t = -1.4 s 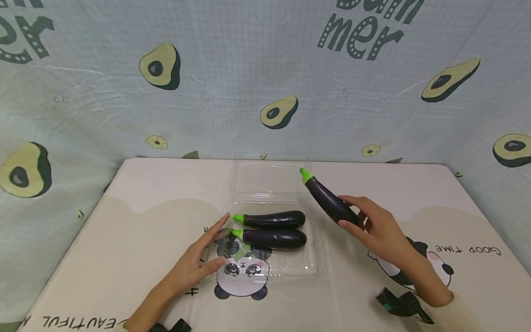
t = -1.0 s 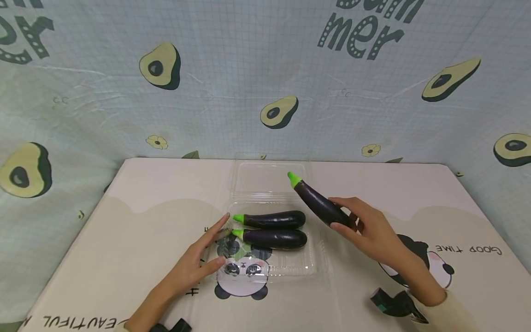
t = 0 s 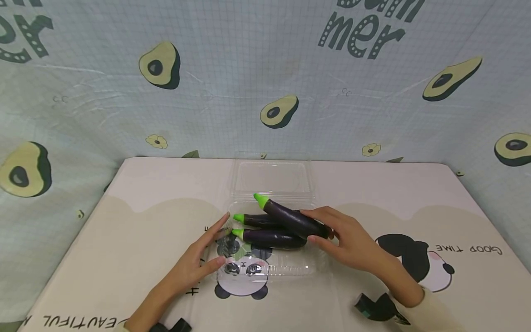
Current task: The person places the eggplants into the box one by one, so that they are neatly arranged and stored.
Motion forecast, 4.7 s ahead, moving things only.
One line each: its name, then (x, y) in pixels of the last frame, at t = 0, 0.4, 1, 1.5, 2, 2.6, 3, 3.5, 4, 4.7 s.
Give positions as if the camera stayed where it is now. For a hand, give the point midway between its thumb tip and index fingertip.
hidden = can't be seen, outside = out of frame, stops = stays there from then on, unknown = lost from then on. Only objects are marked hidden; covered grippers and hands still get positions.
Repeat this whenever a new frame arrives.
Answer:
dark purple eggplant with green stem: (293, 219) (284, 230) (276, 245) (272, 254) (271, 258) stops
right hand: (302, 226) (294, 236) (288, 250) (284, 254) (281, 256) (279, 257) (279, 260) (282, 259) (285, 258) (289, 246)

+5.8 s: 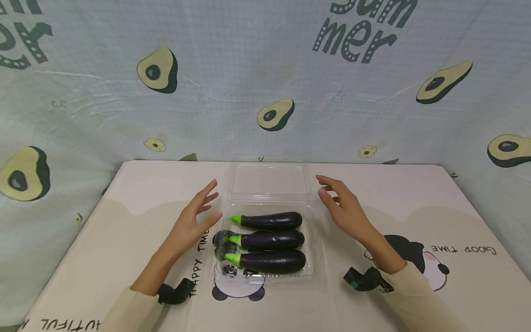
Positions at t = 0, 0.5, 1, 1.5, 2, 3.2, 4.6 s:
clear plastic box with hinged lid: (269, 222) (269, 222) (269, 222) (269, 221) (270, 219) (270, 211) (270, 208)
left hand: (215, 197) (225, 185) (226, 181) (225, 179) (225, 180) (221, 178) (214, 176)

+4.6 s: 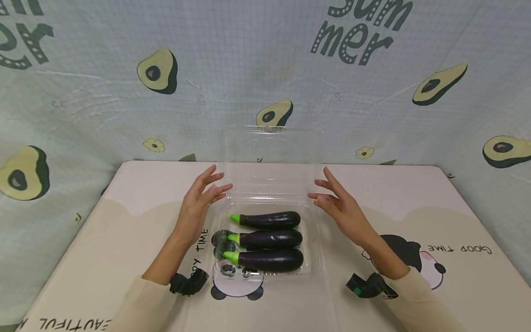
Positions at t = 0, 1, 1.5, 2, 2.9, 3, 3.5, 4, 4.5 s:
clear plastic box with hinged lid: (269, 207) (269, 212) (269, 216) (269, 222) (269, 232) stops
left hand: (213, 176) (214, 181) (213, 190) (210, 199) (206, 216) (205, 218) (204, 224) (205, 229) (207, 238)
right hand: (318, 184) (319, 188) (325, 190) (328, 197) (334, 227) (331, 226) (327, 225) (328, 234) (326, 240)

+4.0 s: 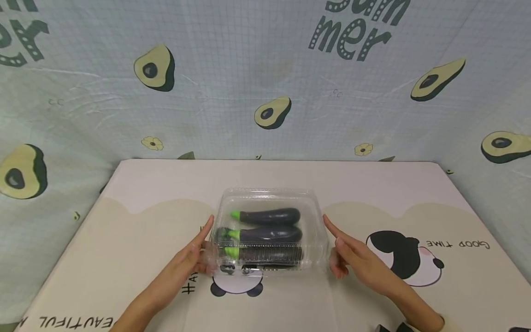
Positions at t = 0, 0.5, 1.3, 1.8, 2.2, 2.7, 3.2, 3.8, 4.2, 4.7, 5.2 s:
left hand: (204, 227) (206, 235) (212, 242) (213, 243) stops
right hand: (326, 230) (325, 237) (322, 245) (322, 246) stops

